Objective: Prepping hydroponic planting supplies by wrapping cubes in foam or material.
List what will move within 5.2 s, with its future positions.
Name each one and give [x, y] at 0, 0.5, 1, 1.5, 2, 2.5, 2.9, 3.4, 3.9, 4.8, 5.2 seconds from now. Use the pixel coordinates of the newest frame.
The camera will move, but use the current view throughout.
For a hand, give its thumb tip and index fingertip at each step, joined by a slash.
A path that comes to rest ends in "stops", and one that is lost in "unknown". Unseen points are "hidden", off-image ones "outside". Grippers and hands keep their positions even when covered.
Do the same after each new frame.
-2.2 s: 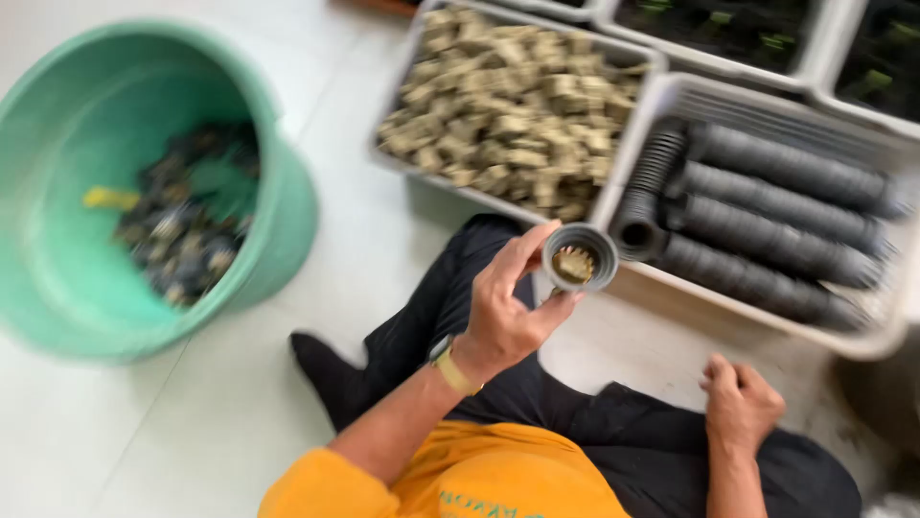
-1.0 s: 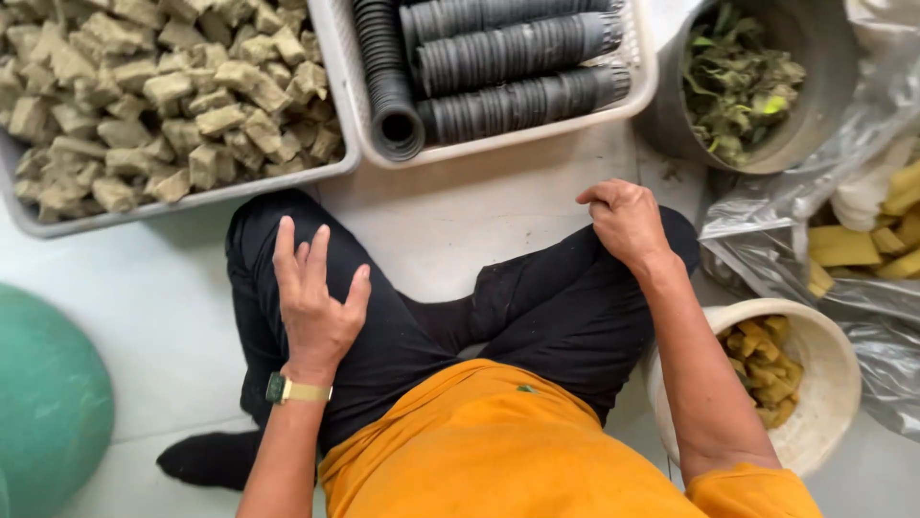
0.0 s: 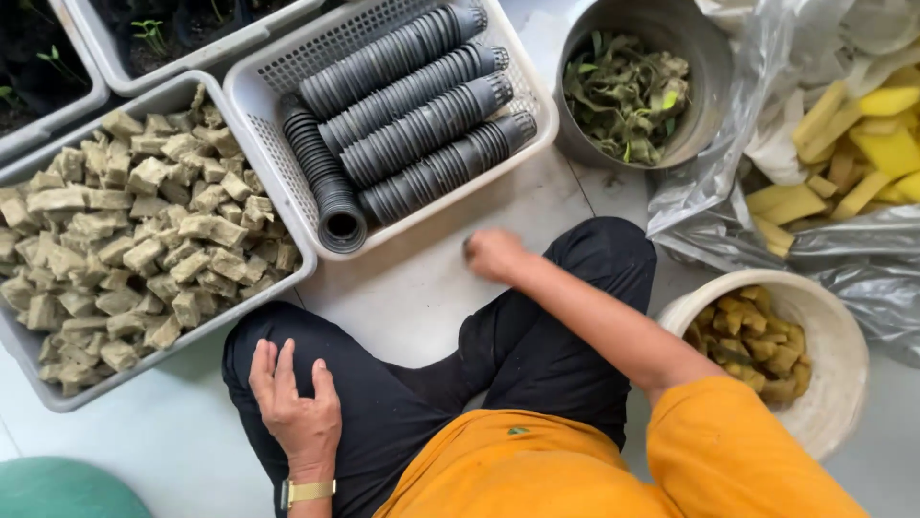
olive green fabric strip: hidden hidden hidden hidden hidden hidden [701, 48] [611, 112] [520, 218] [462, 292] [453, 270]
left hand: [319, 363]/[291, 344] [308, 356]/[292, 349] [305, 358]/[283, 345] [308, 351]/[287, 340] [312, 350]/[291, 339] [313, 348]/[293, 337] [312, 350]/[292, 338] [351, 306]/[341, 289] [504, 261]/[513, 278] [446, 274]/[450, 255] [446, 275]/[444, 245]
right hand: [474, 265]/[469, 263] [605, 201]/[589, 196] [624, 107]/[627, 109] [631, 86]/[630, 77] [631, 85]/[630, 71] [631, 95]/[633, 88] [692, 60]/[700, 40] [653, 79]/[646, 62] [542, 199]/[536, 190] [490, 316]/[467, 304] [495, 283]/[495, 272]

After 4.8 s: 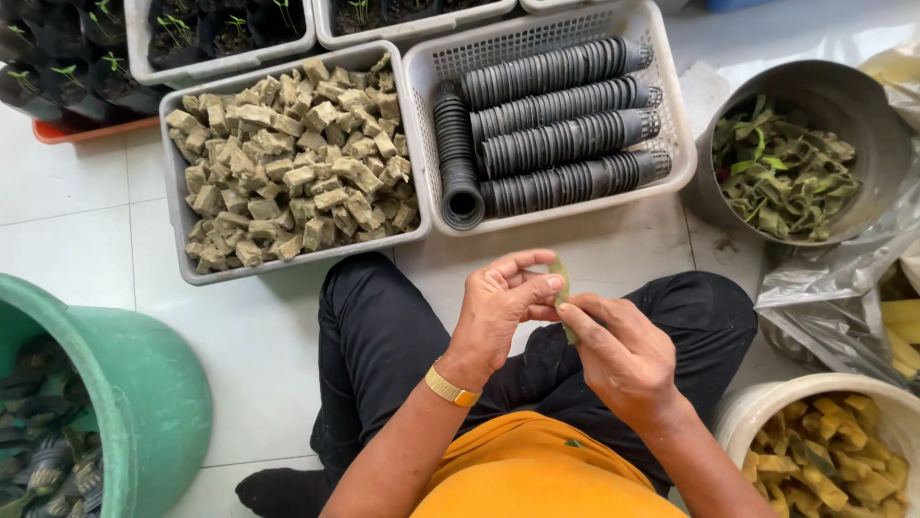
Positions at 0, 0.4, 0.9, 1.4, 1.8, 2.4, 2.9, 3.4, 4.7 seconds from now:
olive green fabric strip: [562, 295] [558, 274] [577, 290] [632, 276] [690, 313] [694, 316] [692, 309] [691, 305] [566, 259]
left hand: [550, 275]/[557, 260] [550, 276]/[556, 248] [571, 295]/[583, 272] [592, 308]/[602, 281] [648, 323]/[641, 297] [662, 332]/[648, 307] [659, 331]/[648, 290] [652, 331]/[649, 312] [571, 281]/[568, 251]
right hand: [583, 324]/[569, 303] [599, 295]/[603, 284] [613, 290]/[615, 290] [653, 268]/[642, 273] [629, 316]/[631, 311] [623, 311]/[646, 297] [619, 308]/[626, 304] [615, 308]/[625, 301] [588, 296]/[603, 274]

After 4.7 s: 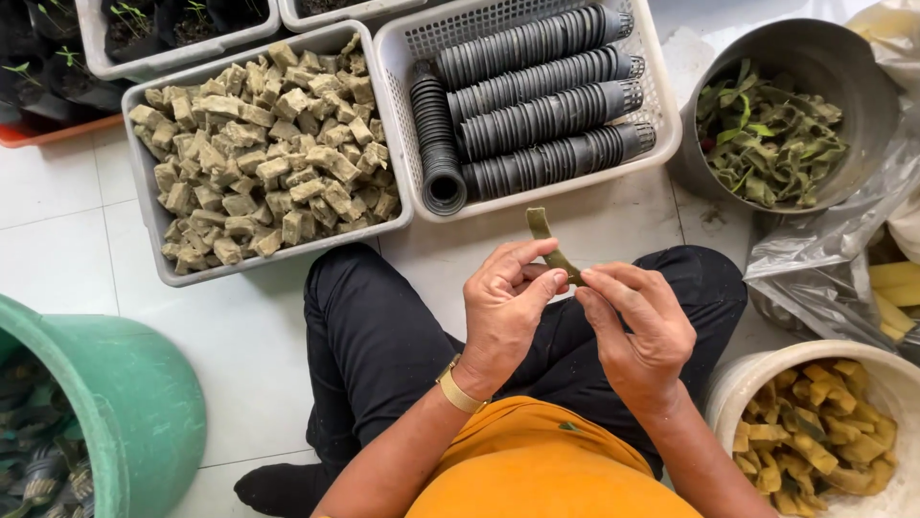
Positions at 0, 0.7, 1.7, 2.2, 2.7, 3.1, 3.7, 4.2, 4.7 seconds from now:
olive green fabric strip: [553, 253] [588, 295] [591, 294] [595, 306] [581, 332] [573, 320] [575, 265] [561, 278] [554, 254]
left hand: [560, 275]/[556, 244] [579, 300]/[589, 265] [582, 303]/[595, 261] [587, 316]/[605, 270] [586, 306]/[597, 274] [579, 302]/[591, 278] [586, 297]/[596, 283] [542, 236]/[554, 222] [530, 225]/[541, 206]
right hand: [578, 290]/[592, 268] [606, 287]/[600, 284] [615, 291]/[623, 283] [648, 271]/[652, 270] [609, 291]/[610, 281] [642, 286]/[640, 269] [603, 298]/[594, 290] [584, 310]/[571, 302] [634, 288]/[629, 272]

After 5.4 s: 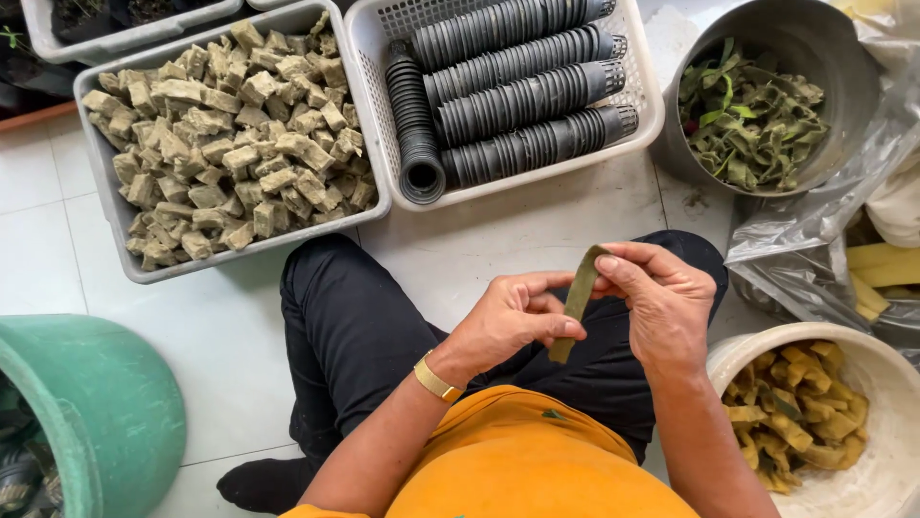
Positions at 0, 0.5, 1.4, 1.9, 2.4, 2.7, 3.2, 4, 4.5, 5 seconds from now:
olive green fabric strip: [576, 299] [561, 302] [551, 307] [545, 319] [531, 325] [548, 318] [862, 494] [753, 463] [792, 491] outside
left hand: [573, 325]/[591, 284] [559, 274]/[577, 290] [557, 275]/[567, 281] [556, 290]/[559, 289] [539, 294]/[542, 290] [553, 293]/[555, 296] [601, 290]/[605, 277] [663, 337]/[665, 325] [728, 421]/[749, 405] [749, 443]/[769, 433]
right hand: [610, 260]/[608, 247] [606, 265]/[603, 253] [589, 278]/[584, 260] [575, 293]/[574, 276] [562, 300]/[557, 286] [572, 301]/[564, 286] [868, 454]/[861, 438] [750, 445]/[751, 437] [732, 439]/[725, 429] [852, 509]/[857, 495]

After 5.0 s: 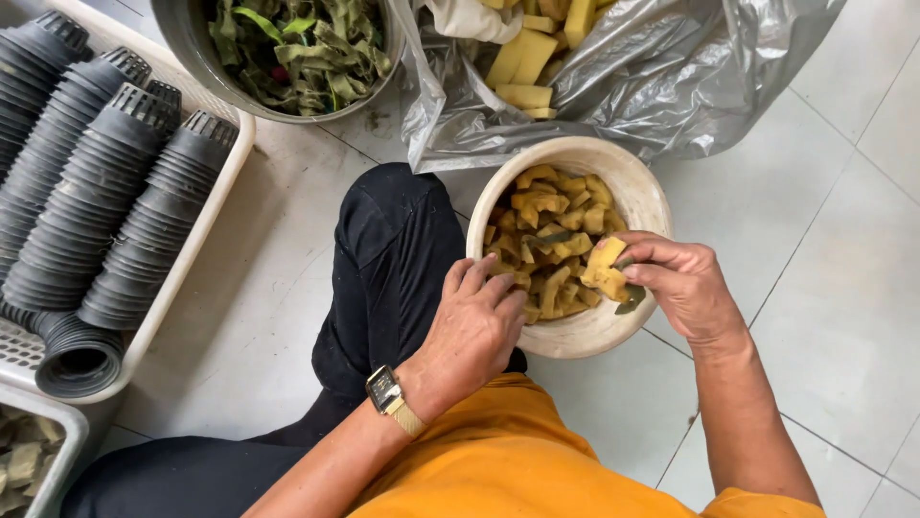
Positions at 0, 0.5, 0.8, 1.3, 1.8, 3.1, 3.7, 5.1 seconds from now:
olive green fabric strip: [631, 295] [601, 282] [624, 272] [633, 267] [595, 256] [336, 293] [187, 456] outside
yellow foam strip: [612, 283] [585, 282] [609, 276] [611, 268] [564, 255] [328, 285] [150, 446] outside
wide yellow foam piece: [604, 256] [563, 275] [558, 270] [536, 261] hidden [538, 302] stops
left hand: [515, 322]/[520, 299] [552, 266]/[561, 244] [536, 260]/[548, 247] [515, 251]/[528, 240] [549, 271]/[561, 242] [335, 310]/[308, 275] [158, 447]/[138, 424] outside
right hand: [626, 276]/[620, 264] [594, 268]/[585, 256] [627, 261]/[617, 246] [631, 252]/[621, 236] [604, 246]/[591, 224] [349, 288]/[355, 255] [155, 433]/[151, 420] outside

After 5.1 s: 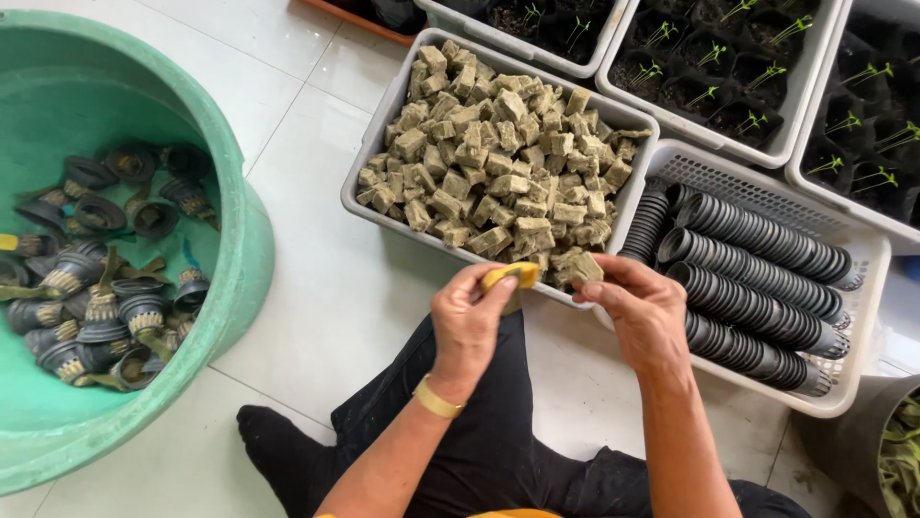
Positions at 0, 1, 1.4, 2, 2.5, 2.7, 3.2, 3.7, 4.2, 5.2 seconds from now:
olive green fabric strip: [512, 299] hidden hidden hidden [687, 389] [708, 412] [761, 489] outside outside hidden
yellow foam strip: [510, 275] [644, 312] [660, 361] [669, 390] [693, 396] [707, 409] [762, 454] [824, 504] outside outside
tan rockwool cube: [584, 270] [660, 320] [678, 350] [682, 377] [690, 371] [718, 395] [715, 417] [831, 488] outside outside
left hand: [509, 281]/[509, 271] [644, 344]/[648, 304] [646, 363]/[659, 341] [672, 410]/[681, 358] [669, 393]/[693, 356] [698, 412]/[722, 372] [710, 422]/[709, 405] [763, 489]/[788, 450] outside outside
right hand: [590, 287]/[588, 260] [654, 350]/[669, 313] [695, 363]/[718, 320] [687, 396]/[680, 376] [707, 417]/[724, 381] [716, 429]/[739, 392] [733, 449]/[765, 429] outside/[848, 505] outside outside

